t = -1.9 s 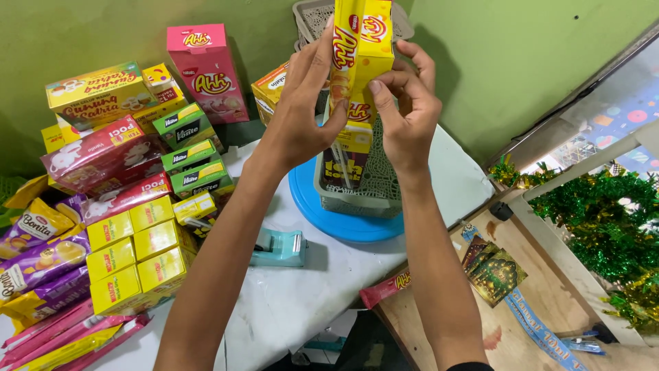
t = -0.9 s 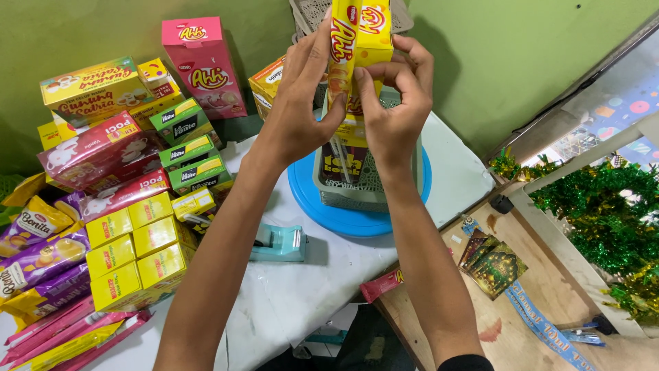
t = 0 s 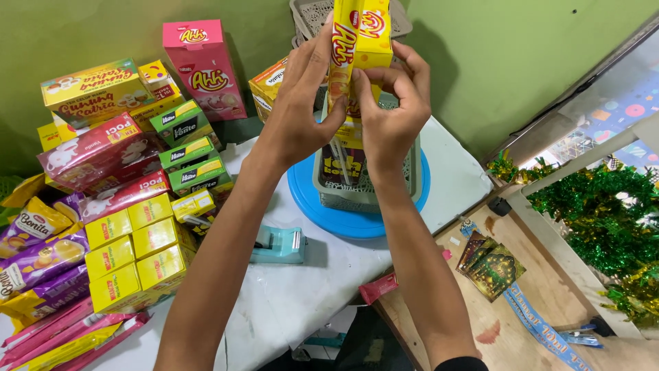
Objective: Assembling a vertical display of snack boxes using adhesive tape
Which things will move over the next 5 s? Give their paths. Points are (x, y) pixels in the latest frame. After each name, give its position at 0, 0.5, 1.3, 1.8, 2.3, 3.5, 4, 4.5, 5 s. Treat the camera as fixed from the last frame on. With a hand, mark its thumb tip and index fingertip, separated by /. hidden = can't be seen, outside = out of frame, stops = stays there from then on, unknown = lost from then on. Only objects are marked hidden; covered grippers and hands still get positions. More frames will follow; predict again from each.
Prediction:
right hand: (358, 69)/(365, 72) (358, 68)/(364, 73) (363, 66)/(372, 78) (365, 63)/(375, 77) (360, 64)/(401, 32) (359, 72)/(381, 41) (358, 74)/(381, 42) (361, 69)/(383, 42) (372, 67)/(384, 39)

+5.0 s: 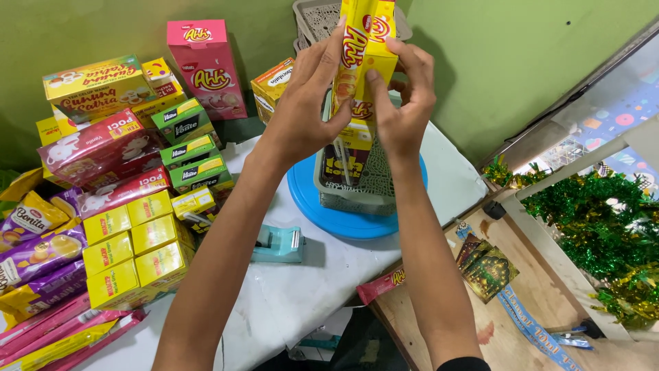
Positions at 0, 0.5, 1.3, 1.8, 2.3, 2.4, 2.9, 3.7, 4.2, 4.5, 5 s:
long yellow Ahh snack stick packet: (353, 43) (354, 43) (353, 44) (353, 45) (353, 45) (352, 45) (352, 43) (348, 43) (348, 43) (347, 45) (364, 51)
left hand: (350, 99)/(342, 28) (352, 97)/(340, 25) (355, 96)/(340, 28) (354, 95)/(338, 25) (356, 94)/(338, 25) (355, 94)/(337, 25) (347, 92)/(318, 17) (296, 148)/(304, 104) (286, 192)/(310, 156) (287, 195)/(317, 164) (294, 197)/(328, 178)
right hand: (376, 70)/(389, 44) (368, 74)/(389, 44) (368, 77)/(388, 45) (368, 77)/(386, 47) (361, 77)/(384, 47) (361, 77)/(384, 48) (362, 77)/(389, 41) (423, 153)/(431, 135) (431, 192)/(419, 172) (413, 204)/(409, 184) (424, 191)/(416, 178)

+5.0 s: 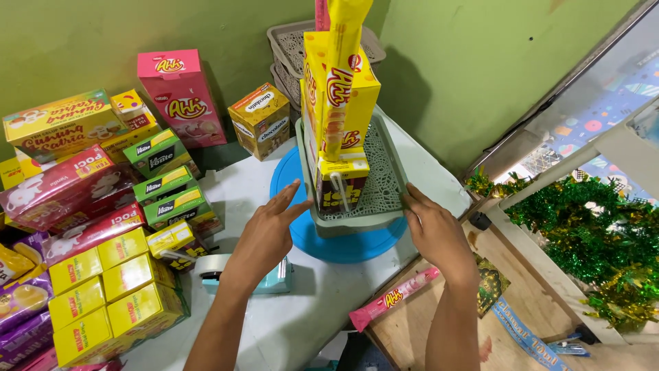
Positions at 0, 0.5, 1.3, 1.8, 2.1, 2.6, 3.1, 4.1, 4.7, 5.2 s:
long yellow Ahh snack stick packet: (339, 76) (361, 85) (402, 91) (406, 89) (425, 90) (436, 94) (439, 91) stops
left hand: (278, 224)/(311, 202) (271, 188)/(294, 168) (287, 220)/(320, 196) (288, 219)/(321, 192) (310, 217)/(330, 201) (273, 202)/(282, 183) (299, 169)/(296, 158) (404, 121)/(399, 101) (406, 118)/(399, 103) (399, 125)/(400, 101)
right hand: (409, 210)/(400, 197) (415, 195)/(412, 188) (426, 204)/(422, 182) (435, 218)/(424, 207) (428, 202)/(418, 178) (437, 212)/(426, 200) (447, 144)/(459, 121) (418, 124)/(436, 107) (418, 123)/(433, 109) (415, 128)/(436, 109)

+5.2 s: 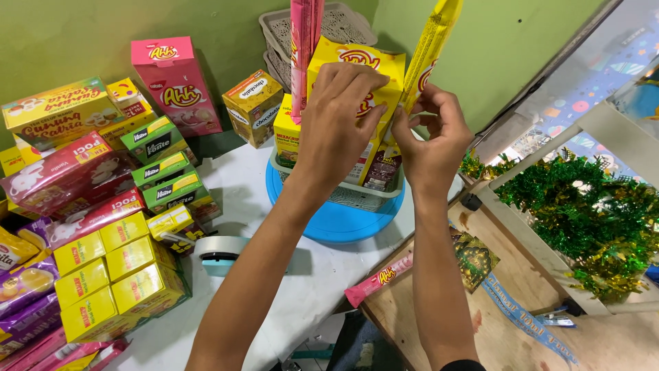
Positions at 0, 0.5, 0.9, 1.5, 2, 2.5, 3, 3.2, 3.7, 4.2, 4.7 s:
long yellow Ahh snack stick packet: (422, 67) (423, 68) (424, 70) (424, 70) (426, 71) (440, 62) (447, 40) (442, 28) hidden hidden hidden
left hand: (384, 103)/(384, 80) (391, 113)/(383, 77) (291, 134)/(297, 125) (260, 210)/(268, 187) (273, 224)/(279, 203) (272, 227)/(295, 216) (281, 212)/(292, 213) (265, 215)/(275, 193) (266, 222)/(278, 191) (271, 222)/(290, 200) (276, 223)/(298, 209)
right hand: (400, 107)/(419, 87) (394, 110)/(428, 77) (446, 147)/(442, 147) (412, 194)/(405, 185) (410, 198)/(402, 188) (416, 194)/(412, 169) (410, 200)/(408, 177) (402, 204)/(398, 176) (400, 208)/(401, 202) (375, 210)/(385, 187) (396, 201)/(415, 175)

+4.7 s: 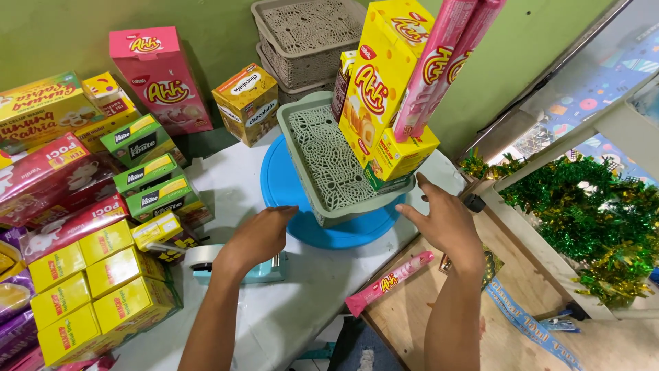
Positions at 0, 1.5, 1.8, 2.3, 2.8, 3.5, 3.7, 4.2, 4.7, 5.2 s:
green basket with taped snack display: (350, 142) (345, 142) (344, 141) (345, 144) (346, 141) (341, 143) (338, 142) (335, 143) (343, 141) (343, 140)
long yellow Ahh snack stick packet: hidden hidden hidden (325, 36) (315, 32) (298, 34) (293, 41) (293, 45) (312, 34) (313, 37)
left hand: (273, 229)/(296, 213) (264, 212)/(280, 185) (268, 215)/(284, 192) (269, 204)/(277, 201) (290, 185)/(285, 162) (314, 214)/(305, 181) (316, 220)/(317, 194) (310, 219)/(318, 199) (295, 203)/(284, 167) (293, 205)/(284, 163)
right hand: (401, 206)/(420, 178) (420, 195)/(426, 166) (414, 191)/(414, 169) (427, 179)/(422, 153) (410, 165)/(407, 154) (404, 160)/(408, 151) (401, 162)/(410, 145) (398, 161)/(394, 153) (405, 160)/(404, 158) (406, 161)/(405, 157)

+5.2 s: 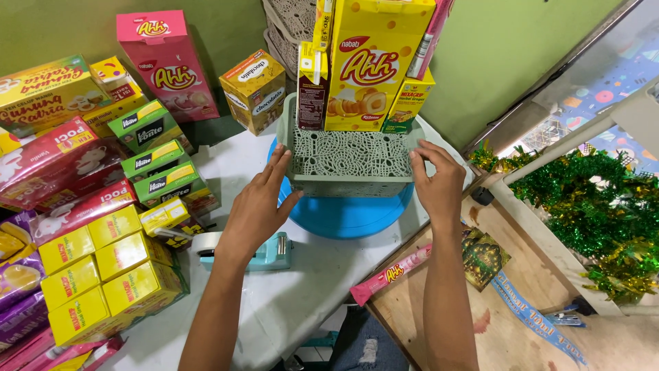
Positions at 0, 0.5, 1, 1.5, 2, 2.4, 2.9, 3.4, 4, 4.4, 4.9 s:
long yellow Ahh snack stick packet: (323, 21) (322, 26) (324, 32) (324, 36) (326, 29) (326, 31) (322, 35) (310, 30) (307, 34) (306, 40) (308, 44)
left hand: (299, 194)/(290, 152) (293, 186)/(288, 149) (294, 190)/(286, 146) (292, 187)/(286, 149) (290, 186)/(287, 148) (292, 187)/(287, 149) (293, 191)/(289, 159) (307, 195)/(299, 174) (263, 182)/(285, 161) (261, 184)/(290, 164) (264, 187)/(295, 170)
right hand: (415, 152)/(413, 148) (421, 157)/(427, 140) (418, 161)/(424, 142) (419, 165)/(426, 145) (417, 168)/(424, 148) (419, 167)/(424, 147) (418, 159)/(427, 144) (419, 155)/(428, 143) (420, 155)/(423, 146) (427, 153)/(425, 142) (425, 157)/(419, 144)

